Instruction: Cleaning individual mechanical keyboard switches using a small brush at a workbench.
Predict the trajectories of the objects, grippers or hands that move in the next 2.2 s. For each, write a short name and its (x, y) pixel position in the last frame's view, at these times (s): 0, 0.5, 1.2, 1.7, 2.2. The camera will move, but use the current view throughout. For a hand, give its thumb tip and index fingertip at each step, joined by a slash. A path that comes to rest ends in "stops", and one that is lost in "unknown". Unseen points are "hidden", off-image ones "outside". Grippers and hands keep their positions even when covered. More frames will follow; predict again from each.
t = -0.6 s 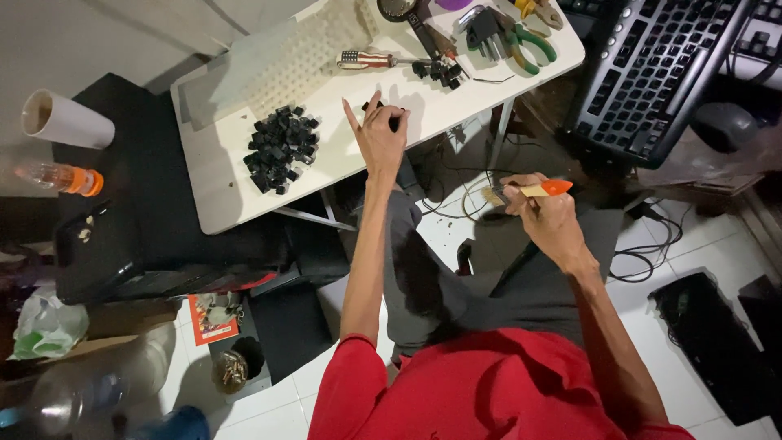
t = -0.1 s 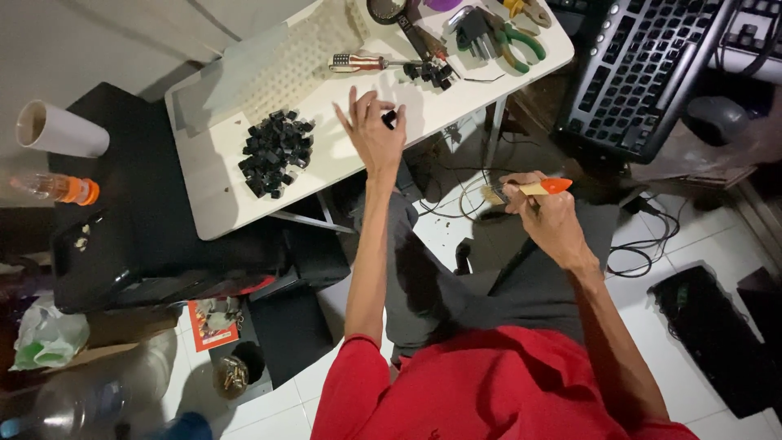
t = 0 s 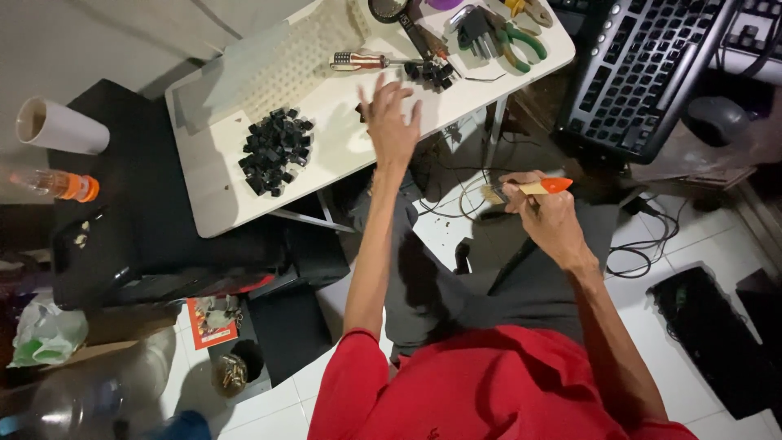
small wooden brush with orange tip: (528, 188) (541, 192) (536, 186) (517, 188) (492, 187)
black keycap: hidden (449, 85) (467, 182) (461, 187) (455, 187)
left hand: (424, 100)/(416, 91) (456, 88)/(451, 79) (472, 188)/(461, 160) (462, 193)/(439, 152) (455, 191)/(434, 153)
right hand: (516, 192)/(508, 191) (523, 195)/(524, 201) (508, 184)/(511, 173) (494, 188)/(500, 185) (485, 188)/(487, 182)

